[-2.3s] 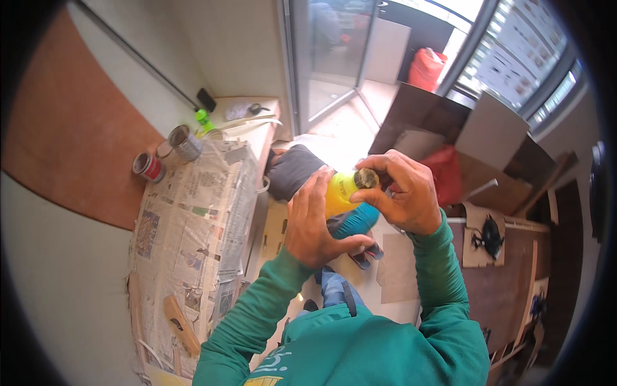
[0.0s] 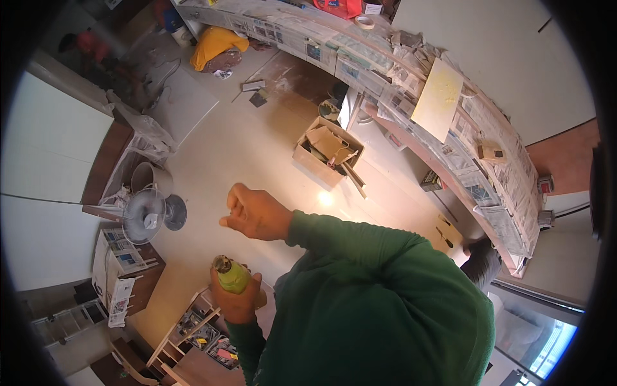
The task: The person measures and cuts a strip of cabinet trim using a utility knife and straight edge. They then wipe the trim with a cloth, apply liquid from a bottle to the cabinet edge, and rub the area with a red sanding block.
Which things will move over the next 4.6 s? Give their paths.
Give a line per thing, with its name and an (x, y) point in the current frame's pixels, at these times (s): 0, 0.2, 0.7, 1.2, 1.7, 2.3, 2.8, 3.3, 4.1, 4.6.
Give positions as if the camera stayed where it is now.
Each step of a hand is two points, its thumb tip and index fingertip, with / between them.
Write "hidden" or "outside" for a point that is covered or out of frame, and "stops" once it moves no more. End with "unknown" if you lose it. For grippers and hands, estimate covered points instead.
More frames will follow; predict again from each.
yellow-green plastic glue bottle: (234, 278) (211, 251) (185, 206) (158, 206) (140, 221) (167, 186) (274, 238) (325, 225) (393, 235) (387, 243)
left hand: (261, 278)/(236, 265) (235, 251)/(215, 232) (203, 227)/(203, 203) (168, 225)/(157, 201) (150, 225)/(138, 214) (185, 204)/(186, 177) (270, 261)/(288, 238) (335, 244)/(338, 214) (400, 237)/(392, 229) (396, 243)/(387, 239)
right hand: (233, 218)/(240, 214) (201, 226)/(203, 219) (194, 190)/(198, 187) (171, 151)/(173, 146) (127, 179)/(135, 179) (170, 179)/(164, 172) (299, 247)/(306, 240) (389, 223)/(389, 232) (453, 200)/(454, 204) (453, 188)/(458, 191)

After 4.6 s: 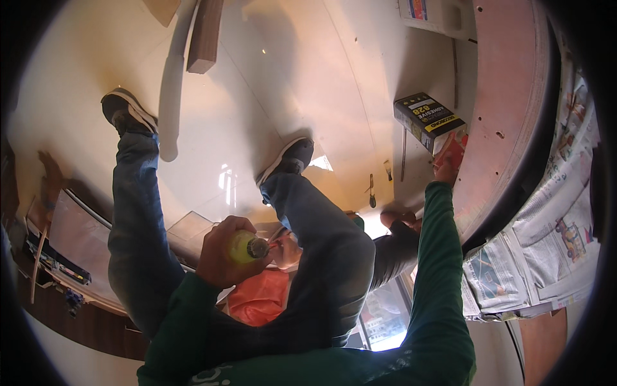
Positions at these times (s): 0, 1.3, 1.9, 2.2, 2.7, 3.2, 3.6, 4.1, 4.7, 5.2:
flat red spreader card: (451, 151) hidden hidden hidden hidden (39, 309) hidden (36, 297) (40, 292) (40, 290)

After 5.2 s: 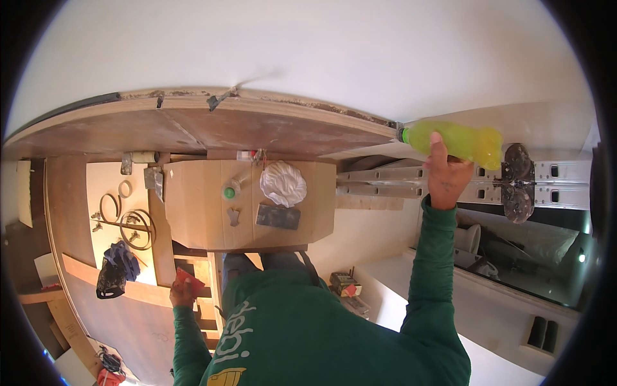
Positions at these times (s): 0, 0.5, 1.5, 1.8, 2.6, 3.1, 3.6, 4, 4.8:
yellow-green plastic glue bottle: (451, 142) (456, 143) (446, 171) (447, 155) (422, 119) (411, 113) (377, 98) (376, 98) (317, 84)
flat red spreader card: (189, 283) (190, 281) (191, 245) (181, 251) (171, 251) (168, 252) (168, 253) (165, 260) (165, 257)
left hand: (188, 279)/(184, 279) (189, 277)/(184, 276) (189, 247)/(186, 241) (181, 251)/(179, 246) (169, 255)/(166, 251) (167, 255)/(165, 252) (167, 257)/(164, 252) (164, 263)/(162, 261) (165, 260)/(162, 256)
right hand: (437, 134)/(438, 136) (442, 134)/(446, 132) (455, 169)/(446, 163) (438, 145)/(436, 144) (400, 117)/(407, 122) (392, 109)/(399, 113) (353, 96)/(368, 101) (344, 94)/(361, 100) (281, 86)/(306, 86)

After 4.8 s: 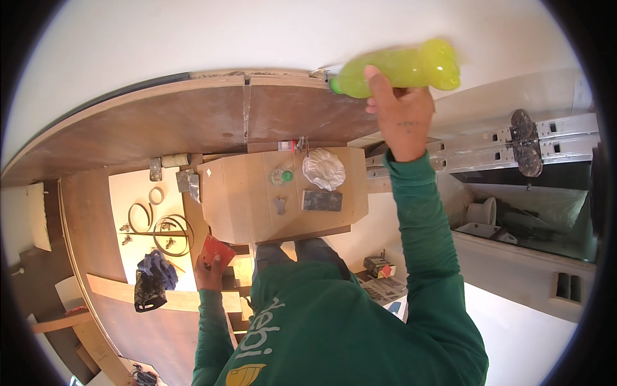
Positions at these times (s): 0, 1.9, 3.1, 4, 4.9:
yellow-green plastic glue bottle: (395, 70) (318, 31) (324, 35) (411, 98) (410, 131)
flat red spreader card: (217, 254) (219, 258) (224, 262) (222, 251) (256, 210)
left hand: (218, 256)/(212, 253) (219, 260)/(215, 259) (224, 264)/(221, 264) (222, 253)/(217, 251) (258, 223)/(252, 212)
right hand: (373, 70)/(382, 71) (289, 53)/(308, 46) (295, 63)/(315, 51) (397, 89)/(400, 86) (420, 142)/(407, 124)

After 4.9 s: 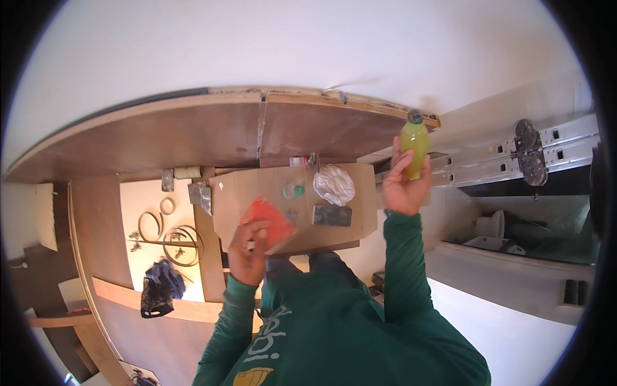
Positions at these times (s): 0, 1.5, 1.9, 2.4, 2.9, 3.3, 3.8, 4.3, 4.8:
yellow-green plastic glue bottle: (415, 145) (414, 204) (406, 214) (318, 238) (322, 256) (316, 259) (323, 259) stops
flat red spreader card: (267, 222) (421, 177) (447, 168) (478, 166) (444, 126) (444, 124) (442, 125) (448, 128) (450, 135)
left hand: (269, 234)/(263, 224) (428, 221)/(410, 186) (419, 231)/(407, 201) (336, 243)/(313, 224) (338, 257)/(311, 245) (331, 260)/(310, 249) (339, 259)/(315, 249) stops
right hand: (425, 156)/(412, 138) (435, 197)/(420, 186) (455, 179)/(448, 170) (488, 166)/(486, 153) (456, 137)/(453, 124) (456, 135)/(452, 121) (455, 135)/(449, 121) (459, 138)/(455, 124) (463, 142)/(456, 130)

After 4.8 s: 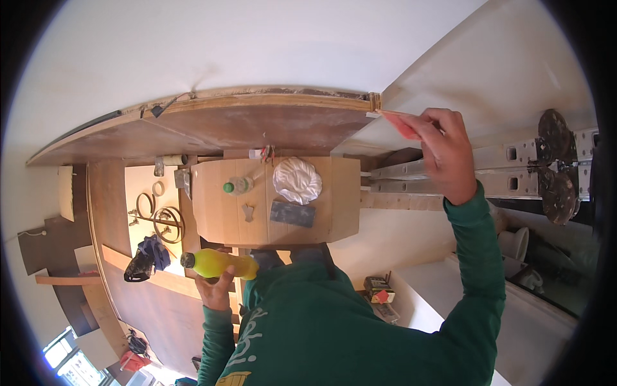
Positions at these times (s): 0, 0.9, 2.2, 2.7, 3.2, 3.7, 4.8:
yellow-green plastic glue bottle: (219, 264) (216, 264) (215, 262) (201, 260) (183, 248) (177, 244) (173, 237)
flat red spreader card: (403, 124) (392, 108) (402, 130) (366, 135) (350, 122) (375, 113) (361, 117)
left hand: (232, 269)/(219, 253) (229, 269)/(216, 252) (230, 268)/(217, 250) (215, 266)/(204, 249) (193, 255)/(188, 238) (186, 251)/(182, 235) (182, 245)/(178, 227)
right hand: (431, 137)/(411, 116) (423, 123)/(399, 100) (427, 146)/(408, 123) (393, 156)/(377, 127) (368, 148)/(356, 113) (386, 143)/(372, 107) (371, 146)/(362, 114)

